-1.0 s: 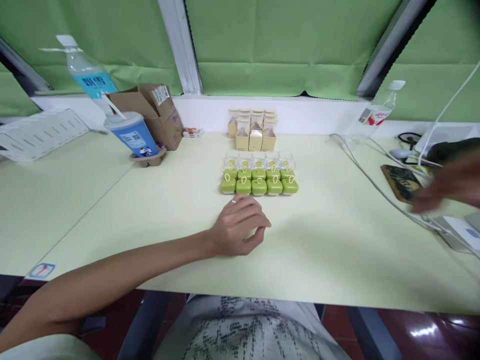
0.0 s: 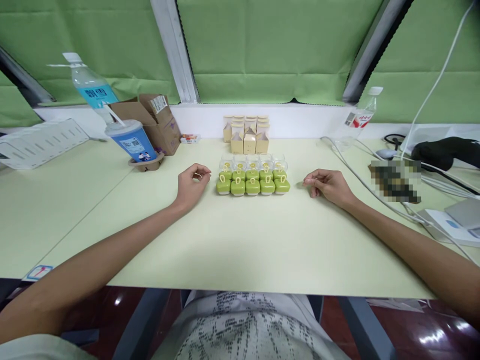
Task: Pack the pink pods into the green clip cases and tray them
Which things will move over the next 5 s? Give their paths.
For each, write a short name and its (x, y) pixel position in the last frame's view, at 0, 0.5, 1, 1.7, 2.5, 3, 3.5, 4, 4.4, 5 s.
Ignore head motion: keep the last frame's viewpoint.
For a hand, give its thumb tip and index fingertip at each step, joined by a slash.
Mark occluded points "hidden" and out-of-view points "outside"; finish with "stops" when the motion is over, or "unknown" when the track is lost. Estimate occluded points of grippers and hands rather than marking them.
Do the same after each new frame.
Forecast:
green clip case: (225, 176) (225, 176) (224, 172) (225, 151) (227, 154) (225, 155) (228, 155) (227, 156) (227, 158) (228, 161)
left hand: (208, 175)/(209, 174) (215, 172)/(217, 168) (225, 164)/(222, 165) (230, 148)/(225, 145) (228, 153)/(225, 148) (229, 153)/(223, 148) (228, 151)/(226, 147) (229, 155)/(227, 150) (229, 160)/(228, 157) (231, 158)/(233, 155)
right hand: (303, 179)/(305, 183) (300, 182)/(306, 190) (300, 181)/(314, 197) (299, 184)/(316, 197) (298, 184)/(316, 197) (298, 185)/(318, 194) (298, 185)/(318, 193) (298, 186)/(318, 192) (298, 186)/(317, 193) (302, 171)/(305, 179)

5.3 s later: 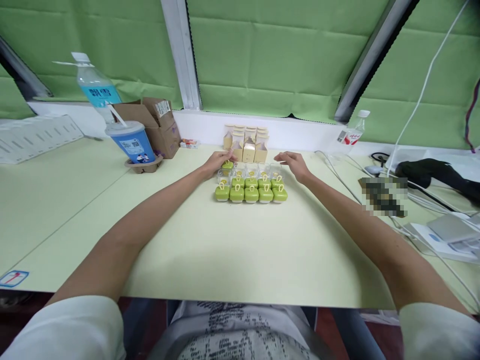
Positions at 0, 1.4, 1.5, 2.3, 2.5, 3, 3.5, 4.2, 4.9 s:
green clip case: (222, 194) (222, 191) (223, 192) (222, 193) (222, 194) (220, 204) stops
green clip case: (237, 195) (235, 200) (235, 200) (235, 205) stops
green clip case: (251, 183) (251, 188) (251, 188) (251, 191) stops
green clip case: (251, 195) (251, 201) (251, 202) (251, 206) stops
green clip case: (265, 195) (266, 201) (266, 202) (266, 205) stops
green clip case: (280, 195) (281, 205) (281, 206) stops
green clip case: (277, 185) (278, 191) (278, 192) stops
left hand: (236, 149)/(237, 161) (240, 148)/(245, 167) (240, 150)/(246, 167) (242, 153)/(247, 169) (243, 154)/(246, 170) (231, 166)/(231, 163) (238, 168)/(235, 167) (244, 170)/(238, 165) (238, 169)/(238, 161)
right hand: (277, 151)/(277, 159) (262, 154)/(258, 166) (261, 155)/(258, 166) (261, 158)/(257, 168) (261, 160)/(258, 169) (275, 166)/(277, 169) (267, 170)/(266, 163) (261, 175)/(261, 173) (268, 162)/(266, 164)

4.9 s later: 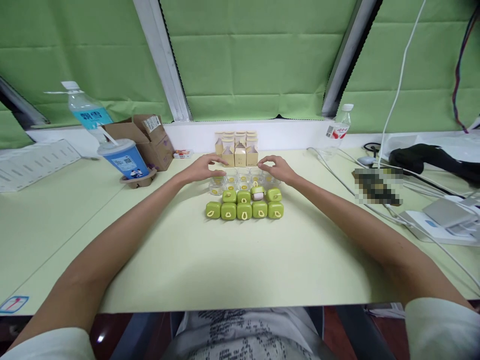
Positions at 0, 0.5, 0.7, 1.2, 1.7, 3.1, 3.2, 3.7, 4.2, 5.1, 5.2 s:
left hand: (229, 175)/(229, 167) (218, 178)/(226, 169) (216, 179)/(224, 172) (222, 180)/(227, 175) stops
right hand: (259, 165)/(257, 167) (228, 185)/(226, 177) (232, 180)/(230, 180) (234, 176)/(229, 179) (229, 178)/(223, 174) (255, 184)/(255, 178) (256, 183)/(256, 178) (271, 185)/(270, 177) (268, 175)/(264, 169) (260, 168)/(251, 163) (251, 169)/(241, 165)

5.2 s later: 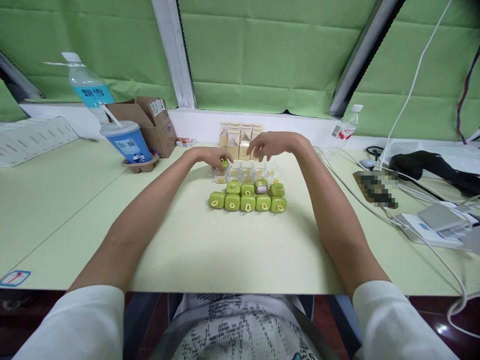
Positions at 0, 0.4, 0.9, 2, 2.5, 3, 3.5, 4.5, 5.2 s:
green clip case: (234, 188) (234, 186) (222, 163) (222, 170) stops
green clip case: (217, 201) (217, 201) (217, 201) (217, 201) (217, 201) (228, 145) (235, 157) (235, 164) (234, 165)
left hand: (227, 174)/(234, 163) (222, 162)/(226, 153) (216, 162)/(227, 154) (216, 162)/(228, 157) (213, 163)/(229, 155) (215, 166)/(228, 161) (216, 167)/(228, 161) (217, 168)/(227, 162) (227, 166)/(230, 159)
right hand: (256, 162)/(246, 158) (239, 185)/(234, 183) (229, 156)/(226, 160) (222, 170)/(217, 168) (204, 198)/(212, 188) (229, 154)/(218, 147) (236, 163)/(230, 156) (234, 167)/(231, 162) (234, 184)/(227, 157)

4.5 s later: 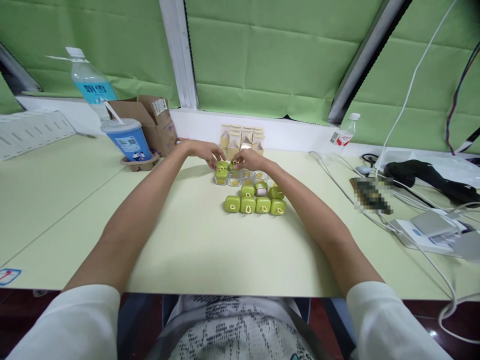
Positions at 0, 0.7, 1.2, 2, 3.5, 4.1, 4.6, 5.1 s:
green clip case: (233, 204) (233, 204) (233, 204) (237, 157) (234, 171) (234, 174) stops
left hand: (218, 169)/(227, 163) (228, 168)/(230, 161) (225, 172)/(231, 160) (230, 160)/(228, 160) (228, 165)/(227, 163) (222, 172)/(229, 158) (215, 176)/(226, 165) (216, 175)/(227, 159)
right hand: (234, 169)/(232, 164) (235, 186)/(228, 159) (233, 180)/(228, 156) (240, 167)/(230, 156) (235, 184)/(230, 171) (236, 175)/(233, 169) (238, 183)/(236, 168) (255, 173)/(252, 154)

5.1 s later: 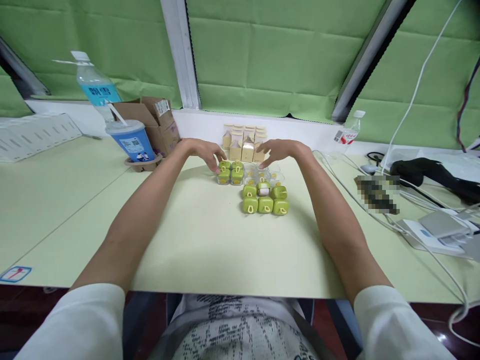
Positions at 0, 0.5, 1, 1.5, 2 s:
green clip case: (250, 192) (250, 192) (250, 191) (254, 123) (249, 158)
right hand: (257, 173)/(255, 153) (255, 175)/(255, 168) (247, 196)/(242, 193) (249, 124)/(242, 119) (252, 167)/(244, 157)

